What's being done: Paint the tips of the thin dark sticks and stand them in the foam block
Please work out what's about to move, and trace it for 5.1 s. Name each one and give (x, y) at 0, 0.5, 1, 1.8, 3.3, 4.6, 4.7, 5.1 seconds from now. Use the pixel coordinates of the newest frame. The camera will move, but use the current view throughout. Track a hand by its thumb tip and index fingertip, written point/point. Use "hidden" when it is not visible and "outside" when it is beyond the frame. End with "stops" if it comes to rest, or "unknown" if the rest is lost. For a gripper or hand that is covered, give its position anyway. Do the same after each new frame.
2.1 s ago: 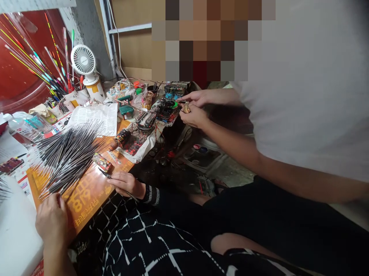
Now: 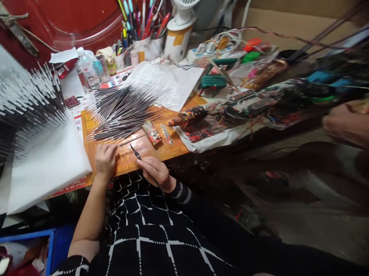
thin dark paintbrush: (138, 156) (126, 160) (126, 160) (126, 159) (342, 142) (361, 97) (358, 99) (368, 105)
right hand: (143, 169)/(138, 161) (133, 173)/(125, 165) (132, 172)/(124, 165) (132, 173)/(124, 164) (332, 127)/(316, 116) (332, 95)/(320, 91) (332, 97)/(320, 92) (339, 101)/(327, 96)

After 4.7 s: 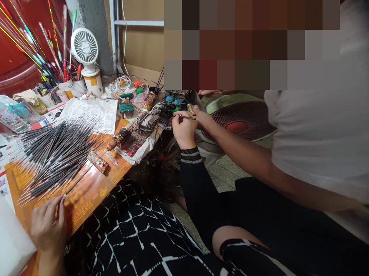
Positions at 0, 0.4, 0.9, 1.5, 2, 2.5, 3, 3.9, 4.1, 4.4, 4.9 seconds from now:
thin dark paintbrush: (184, 117) (188, 119) (186, 118) (125, 173) (100, 189) (105, 182) (104, 182) (105, 180) (105, 182) (106, 187) (105, 189)
thin dark stick: (78, 182) (78, 181) (77, 180) (76, 178) (78, 186) (79, 183) (79, 183) (80, 183) (78, 184) (29, 195) outside
left hand: (63, 200)/(62, 195) (64, 198)/(63, 195) (64, 198)/(61, 195) (62, 197)/(61, 193) (64, 203)/(66, 199) (64, 203)/(65, 199) (64, 203)/(65, 199) (63, 203)/(65, 199) (63, 203)/(65, 200) (0, 233)/(12, 220) outside
right hand: (177, 117)/(173, 115) (180, 119)/(175, 117) (180, 115)/(176, 114) (128, 186)/(124, 180) (109, 198)/(101, 195) (110, 193)/(102, 187) (109, 192)/(101, 187) (109, 190)/(103, 183) (111, 191)/(104, 187) (112, 195)/(105, 193) (112, 196)/(105, 196)

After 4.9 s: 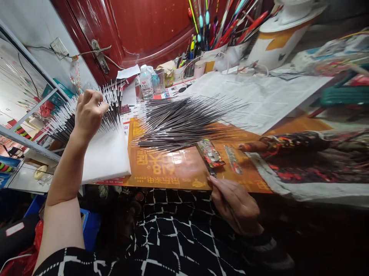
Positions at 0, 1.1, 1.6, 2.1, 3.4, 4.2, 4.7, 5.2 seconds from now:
thin dark paintbrush: (212, 174) (211, 176) (217, 161) (210, 161) (325, 217) (288, 231) (294, 230) (291, 229)
left hand: (104, 107)/(107, 105) (72, 106)/(75, 112) unknown
right hand: (213, 186)/(212, 179) (209, 187)/(208, 180) (214, 175)/(213, 165) (205, 175)/(203, 164) (276, 221)/(308, 207) unknown

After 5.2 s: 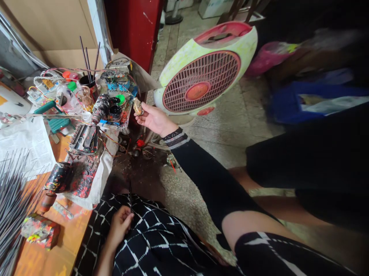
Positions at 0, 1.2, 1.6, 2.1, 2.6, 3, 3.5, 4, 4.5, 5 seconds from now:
thin dark paintbrush: (131, 201) (130, 199) (130, 199) (131, 199) (131, 200) (130, 200) (129, 209) (128, 211) (131, 210) (138, 252)
small paint-stained wired switch: (138, 107) (142, 105) (142, 105) (141, 107) (141, 110) (140, 113) (130, 117) stops
left hand: (133, 212)/(130, 216) (134, 212)/(132, 215) (134, 212)/(132, 215) (134, 212)/(131, 215) (134, 213)/(131, 216) (134, 215)/(131, 217) (133, 218)/(130, 218) (132, 220)/(130, 218) (133, 227)/(130, 224) outside
right hand: (140, 101)/(138, 109) (145, 94)/(136, 105) (144, 95)/(135, 105) (145, 95)/(135, 106) (142, 99)/(140, 107) (146, 103)/(144, 109) (151, 154)/(148, 151) (135, 218)/(124, 213) (135, 217)/(124, 206) (132, 259)/(122, 262)

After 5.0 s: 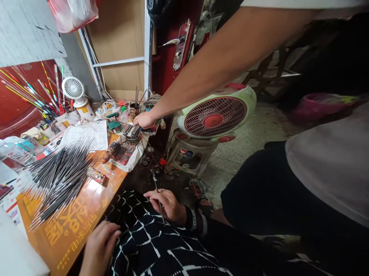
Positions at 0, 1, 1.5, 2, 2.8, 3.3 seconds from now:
thin dark paintbrush: (158, 196) (97, 200) (96, 200) (97, 195) (99, 195) (99, 198)
right hand: (153, 201)/(147, 198) (105, 218)/(92, 208) (100, 215)/(92, 208) (103, 210)/(91, 201) (103, 211)/(94, 200) (100, 214)/(93, 203)

